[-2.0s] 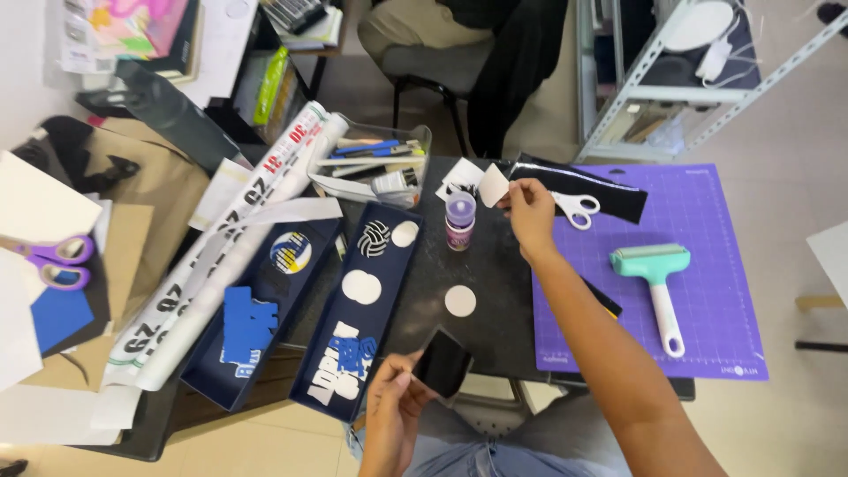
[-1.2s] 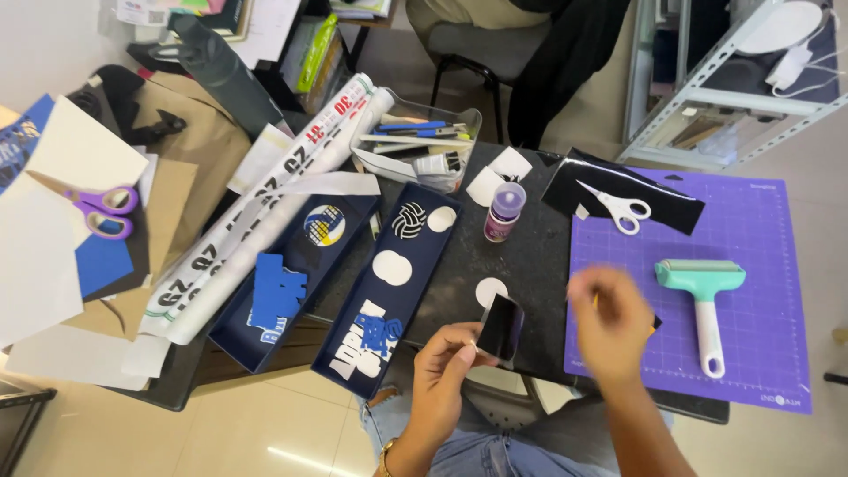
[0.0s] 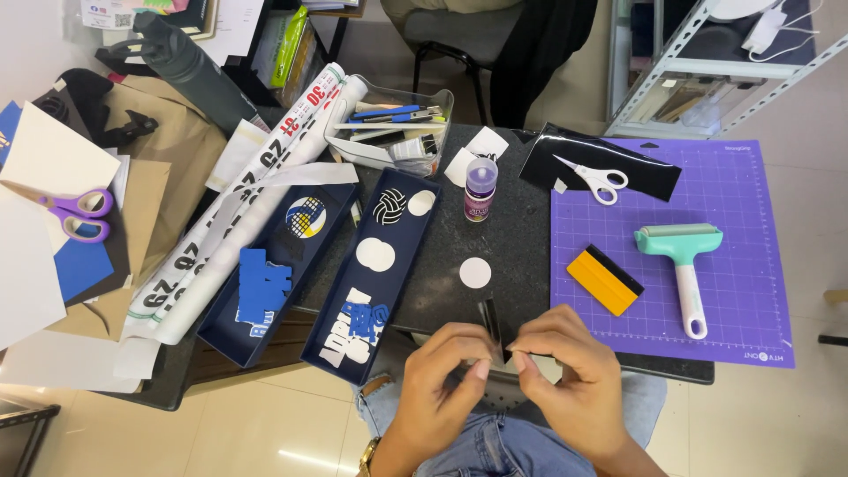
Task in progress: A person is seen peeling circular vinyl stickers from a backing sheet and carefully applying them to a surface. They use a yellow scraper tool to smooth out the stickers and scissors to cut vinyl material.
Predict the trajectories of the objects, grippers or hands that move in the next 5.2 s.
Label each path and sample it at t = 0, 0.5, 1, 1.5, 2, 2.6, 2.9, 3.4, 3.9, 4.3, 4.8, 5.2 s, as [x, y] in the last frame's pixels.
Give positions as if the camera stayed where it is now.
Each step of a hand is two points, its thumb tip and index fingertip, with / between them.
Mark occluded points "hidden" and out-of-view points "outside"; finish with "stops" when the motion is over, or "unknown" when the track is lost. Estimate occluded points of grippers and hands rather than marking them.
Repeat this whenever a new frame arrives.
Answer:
black vinyl sticker on clear film: [494, 329] [504, 326] [510, 327] [512, 328] [509, 325] [510, 321] [509, 315] [505, 318] [490, 309] [461, 294] [493, 318] [504, 324]
left hand: [486, 359]/[492, 366] [473, 346]/[482, 355] [469, 340]/[475, 349] [469, 338]/[474, 349] [463, 336]/[464, 348] [442, 322]/[466, 320] [496, 333]/[494, 300] [480, 324]/[492, 302] [481, 318]/[483, 327] [436, 298]/[443, 303] [469, 334]/[471, 320] [466, 335]/[472, 327]
right hand: [513, 351]/[509, 355] [525, 335]/[525, 343] [536, 332]/[532, 335] [542, 330]/[534, 330] [545, 325]/[539, 328] [535, 322]/[530, 325] [523, 329]/[517, 330] [485, 344]/[495, 346] [478, 339]/[484, 346] [483, 363]/[476, 359] [520, 319]/[527, 290] [537, 324]/[538, 309]

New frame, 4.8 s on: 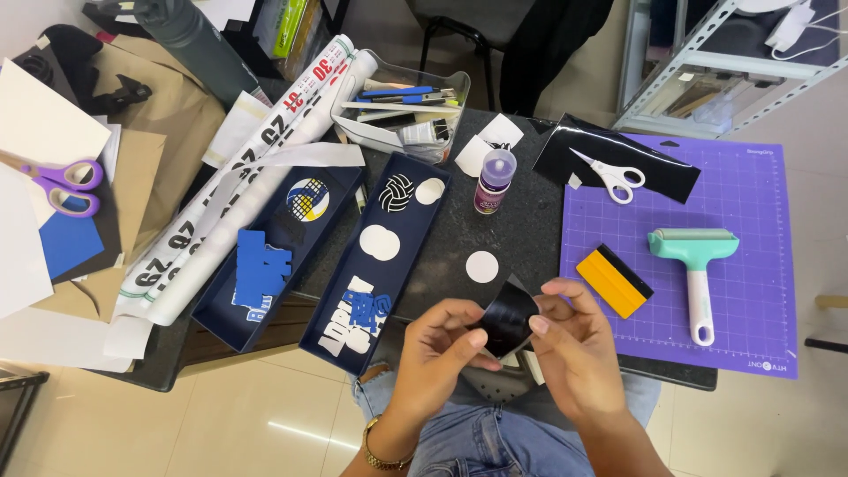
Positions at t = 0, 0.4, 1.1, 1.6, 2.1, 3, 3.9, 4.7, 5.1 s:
black vinyl sticker on clear film: [507, 318] [519, 325] [505, 324] [486, 338] [491, 331] [525, 319] [521, 323] [509, 324] [503, 323]
left hand: [483, 334]/[485, 319] [480, 335]/[486, 327] [497, 350]/[495, 344] [501, 364]/[495, 364] [498, 359]/[503, 364] [490, 334]/[489, 340] [477, 322]/[476, 328] [464, 314]/[465, 325] [460, 311]/[460, 323]
right hand: [536, 320]/[545, 291] [552, 326]/[554, 311] [512, 353]/[505, 348] [509, 366]/[507, 360] [515, 359]/[516, 358] [554, 324]/[546, 329] [567, 319]/[558, 320] [577, 314]/[567, 313] [583, 306]/[577, 309]

